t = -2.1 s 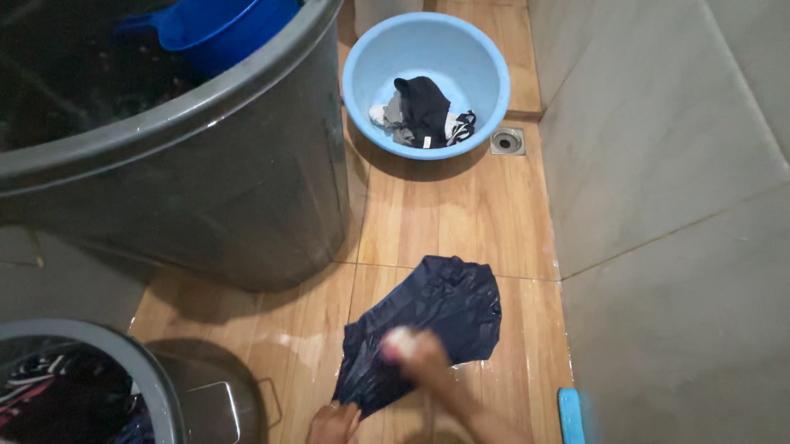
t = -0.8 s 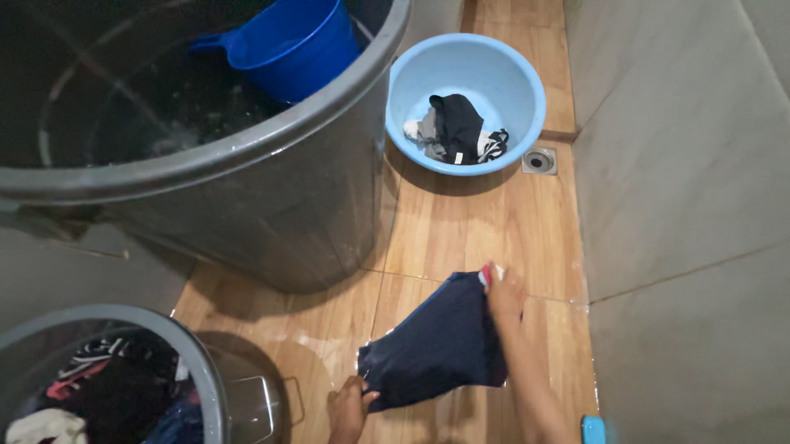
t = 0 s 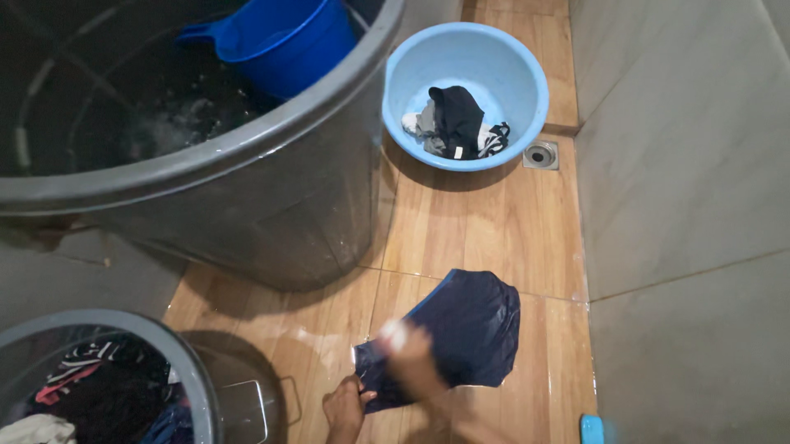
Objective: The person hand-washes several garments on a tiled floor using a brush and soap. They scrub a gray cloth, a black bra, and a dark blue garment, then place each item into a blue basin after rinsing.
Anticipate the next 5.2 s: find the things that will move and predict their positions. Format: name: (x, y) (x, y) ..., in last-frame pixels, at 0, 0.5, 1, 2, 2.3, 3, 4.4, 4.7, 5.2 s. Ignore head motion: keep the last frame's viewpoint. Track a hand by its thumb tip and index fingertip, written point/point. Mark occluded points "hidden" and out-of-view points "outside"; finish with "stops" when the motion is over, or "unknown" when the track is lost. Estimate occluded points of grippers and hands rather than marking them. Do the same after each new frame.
navy blue underwear: (451, 333) (433, 343) (442, 340) (499, 345) (522, 319) (519, 333) (453, 346) (498, 167) (461, 115)
red and white scrub brush: (391, 337) (467, 302) (557, 309) (551, 398) stops
left hand: (375, 394)/(360, 387) (364, 387)/(355, 386) (375, 396)/(360, 369) (494, 319)/(498, 287) (494, 260)/(496, 271) (573, 399)/(569, 386) (475, 380)/(446, 313) (452, 309)/(396, 266) (402, 295)/(380, 271)
right hand: (403, 346)/(400, 333) (457, 314)/(467, 309) (533, 313)/(547, 292) (491, 364)/(500, 303) (587, 365)/(568, 336) (625, 358)/(568, 297) (450, 322)/(439, 328) (467, 238)/(455, 236) (395, 271)/(382, 263)

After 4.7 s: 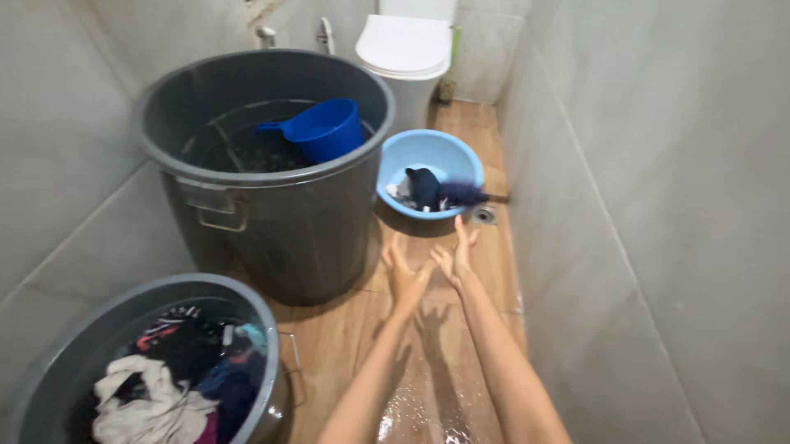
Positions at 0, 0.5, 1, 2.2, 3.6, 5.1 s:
navy blue underwear: (462, 194) (457, 159) stops
navy underwear with blue trim: (232, 380) (232, 380) (232, 380) (207, 320) (278, 357) (409, 344)
left hand: (432, 265)/(398, 237) (401, 260)/(388, 246) (251, 341)/(244, 331) (224, 315)/(210, 282) (292, 368)/(281, 335) (374, 320)/(363, 324)
right hand: (442, 235)/(435, 236) (397, 247)/(388, 244) (264, 331)/(263, 322) (255, 331)/(258, 322) (255, 328)/(257, 327) (466, 325)/(463, 312)

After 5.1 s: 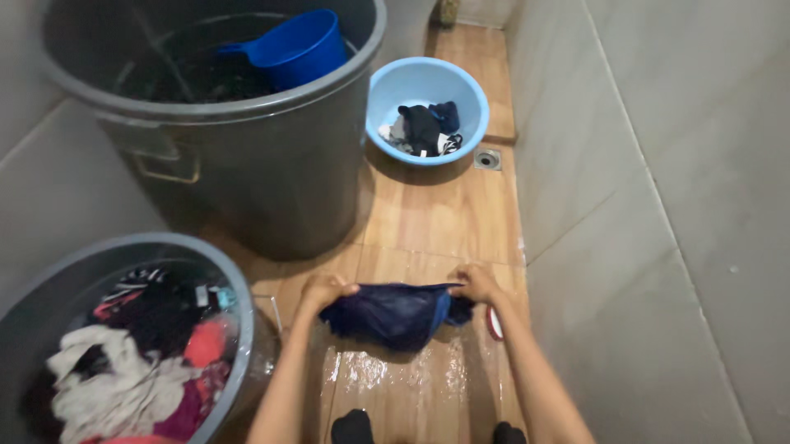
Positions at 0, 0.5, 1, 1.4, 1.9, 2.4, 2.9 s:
navy underwear with blue trim: (395, 313) (393, 312) (403, 298) (374, 289) (397, 344) (400, 350) (395, 350)
left hand: (357, 290)/(346, 293) (416, 359)/(403, 340) (440, 323)/(439, 315) (334, 254)/(332, 261) (345, 355)/(331, 348) (404, 301)/(405, 291) (384, 290)/(368, 290)
right hand: (456, 292)/(453, 279) (438, 325)/(434, 325) (426, 317)/(429, 309) (412, 277)/(413, 273) (446, 349)/(450, 335) (423, 325)/(422, 310) (438, 358)/(437, 354)

